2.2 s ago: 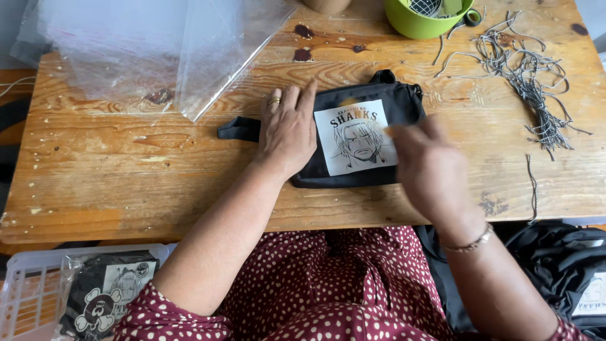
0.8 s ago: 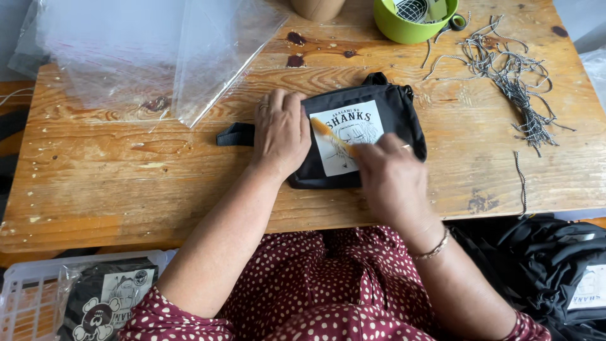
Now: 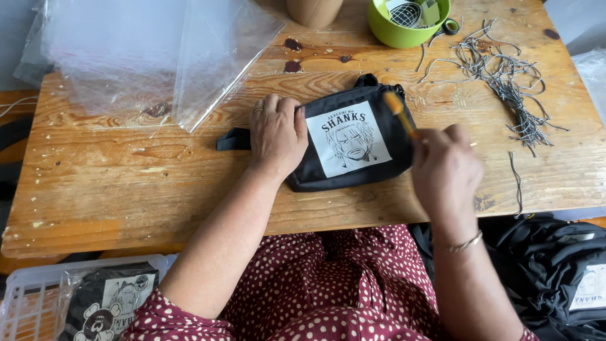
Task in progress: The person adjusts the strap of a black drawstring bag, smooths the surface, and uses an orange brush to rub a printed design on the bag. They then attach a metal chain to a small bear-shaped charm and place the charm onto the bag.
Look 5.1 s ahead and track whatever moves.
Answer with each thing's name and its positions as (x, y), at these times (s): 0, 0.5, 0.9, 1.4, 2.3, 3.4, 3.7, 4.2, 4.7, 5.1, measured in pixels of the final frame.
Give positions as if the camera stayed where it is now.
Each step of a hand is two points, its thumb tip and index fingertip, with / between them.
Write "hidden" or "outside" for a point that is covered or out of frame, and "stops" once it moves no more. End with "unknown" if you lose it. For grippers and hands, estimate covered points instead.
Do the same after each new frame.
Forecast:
black pouch with white Shanks print: (345, 139) (345, 139) (346, 140) (345, 140) (347, 138) (346, 139) (346, 141) (343, 132) (340, 118) (340, 118)
orange toothbrush: (411, 131) (415, 142) (405, 152) (355, 164) (335, 152) (418, 136) (367, 156) (373, 139) (357, 118) (381, 77)
left hand: (303, 110)/(296, 108) (302, 111)/(296, 110) (303, 112)/(297, 111) (302, 111)/(295, 111) (308, 107)/(298, 109) (305, 114)/(300, 106) (333, 118)/(319, 92) (347, 113)/(323, 82) (317, 94)/(303, 57) (323, 95)/(311, 59)
right hand: (416, 144)/(419, 136) (422, 158)/(420, 148) (412, 165)/(411, 156) (365, 173)/(359, 169) (344, 159)/(342, 155) (422, 150)/(423, 138) (382, 172)/(370, 160) (382, 150)/(377, 141) (370, 118)/(361, 110) (386, 82)/(383, 69)

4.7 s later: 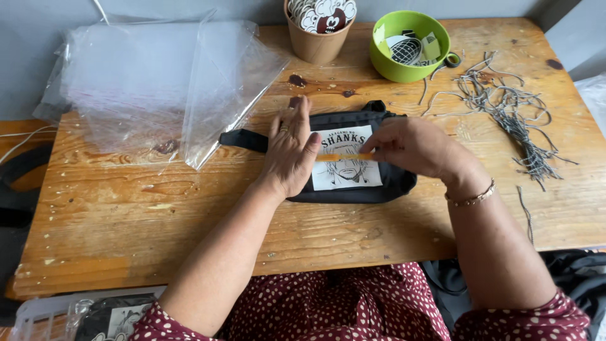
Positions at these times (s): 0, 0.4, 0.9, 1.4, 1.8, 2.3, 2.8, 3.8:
orange toothbrush: (360, 156) (383, 115) (399, 143) (392, 134) (371, 134) (367, 137) (362, 143) (363, 153)
left hand: (320, 136)/(306, 98) (325, 136)/(314, 99) (333, 137)/(325, 114) (338, 138)/(323, 116) stops
right hand: (373, 157)/(363, 149) (388, 119)/(385, 107) (407, 141)/(408, 136) (402, 136)/(403, 128) (377, 137)/(379, 130) (373, 139)/(375, 131) (360, 151)/(359, 143) (360, 156)/(360, 150)

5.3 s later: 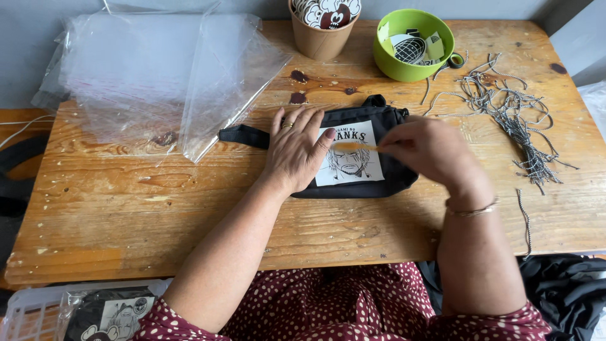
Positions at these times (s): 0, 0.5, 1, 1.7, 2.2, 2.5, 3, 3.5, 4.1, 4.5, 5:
orange toothbrush: (375, 148) (354, 157) (364, 148) (356, 151) (362, 155) (350, 158) (346, 146) (348, 147) (363, 135) (369, 128) (356, 142)
right hand: (383, 151)/(383, 142) (344, 161)/(342, 153) (363, 152)/(360, 144) (353, 154)/(348, 149) (368, 157)/(366, 149) (351, 163)/(350, 156) (345, 151)/(344, 145) (346, 152)/(343, 146) (369, 138)/(370, 132) (375, 134)/(377, 126) (350, 146)/(349, 138)

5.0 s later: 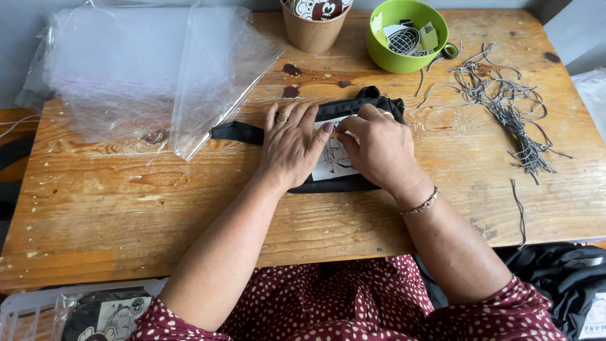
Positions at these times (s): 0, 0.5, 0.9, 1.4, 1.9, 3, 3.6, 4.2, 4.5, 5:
orange toothbrush: (350, 135) (362, 126) (365, 122) (353, 130) (353, 132) (386, 142) (387, 138) (388, 120) (401, 130) (385, 123)
right hand: (344, 140)/(343, 132) (367, 131)/(370, 123) (371, 128)/(373, 119) (351, 132)/(350, 126) (352, 137)/(351, 129) (397, 144)/(394, 137) (400, 138)/(397, 138) (396, 123)/(395, 116) (410, 132)/(410, 129) (393, 127)/(393, 117)

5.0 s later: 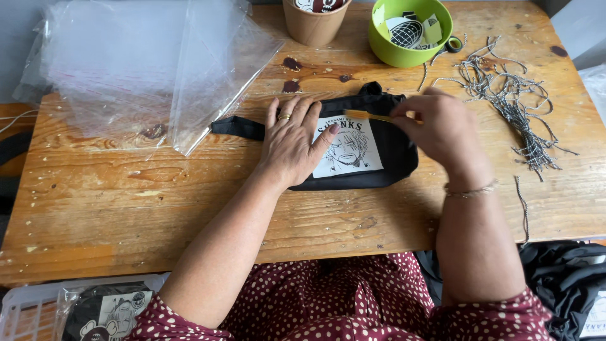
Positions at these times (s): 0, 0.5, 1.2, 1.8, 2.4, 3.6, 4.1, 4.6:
orange toothbrush: (386, 118) (365, 117) (376, 118) (350, 143) (357, 158) (362, 148) (362, 137) (386, 120)
left hand: (339, 126)/(318, 105) (339, 128)/(319, 107) (340, 126)/(316, 100) (335, 125)/(313, 92) (334, 123)/(318, 103) stops
right hand: (395, 122)/(394, 112) (371, 120)/(372, 112) (385, 121)/(386, 114) (348, 145)/(344, 138) (365, 158)/(360, 153) (362, 150)/(359, 142) (364, 142)/(361, 135) (394, 125)/(395, 116)

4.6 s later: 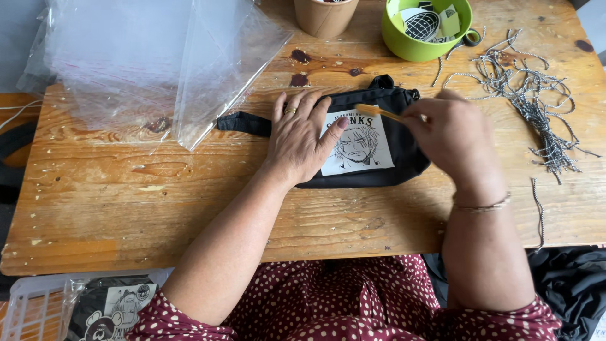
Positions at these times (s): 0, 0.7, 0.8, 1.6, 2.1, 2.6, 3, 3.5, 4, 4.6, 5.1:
black pouch with white Shanks print: (351, 140) (351, 140) (351, 140) (352, 140) (351, 140) (351, 140) (352, 140) (351, 140) (347, 141) (338, 158) (336, 163)
orange toothbrush: (398, 117) (362, 148) (350, 149) (373, 147) (368, 144) (374, 136) (407, 109) (423, 106) (433, 171) (466, 124) (426, 144)
left hand: (346, 120)/(328, 100) (345, 120)/(328, 100) (345, 120)/(329, 101) (345, 120)/(328, 100) (345, 120)/(329, 100) (345, 119)/(329, 100) (346, 120)/(329, 100) (349, 130)/(329, 101) (344, 138)/(325, 101) (338, 160)/(325, 117) (332, 142)/(318, 110)
right hand: (405, 122)/(407, 114) (354, 152)/(352, 146) (350, 154)/(348, 149) (375, 152)/(374, 142) (368, 147)/(364, 141) (375, 140)/(371, 132) (416, 113)/(418, 107) (431, 109)/(433, 105) (444, 175)/(443, 169) (474, 133)/(477, 124) (422, 152)/(427, 137)

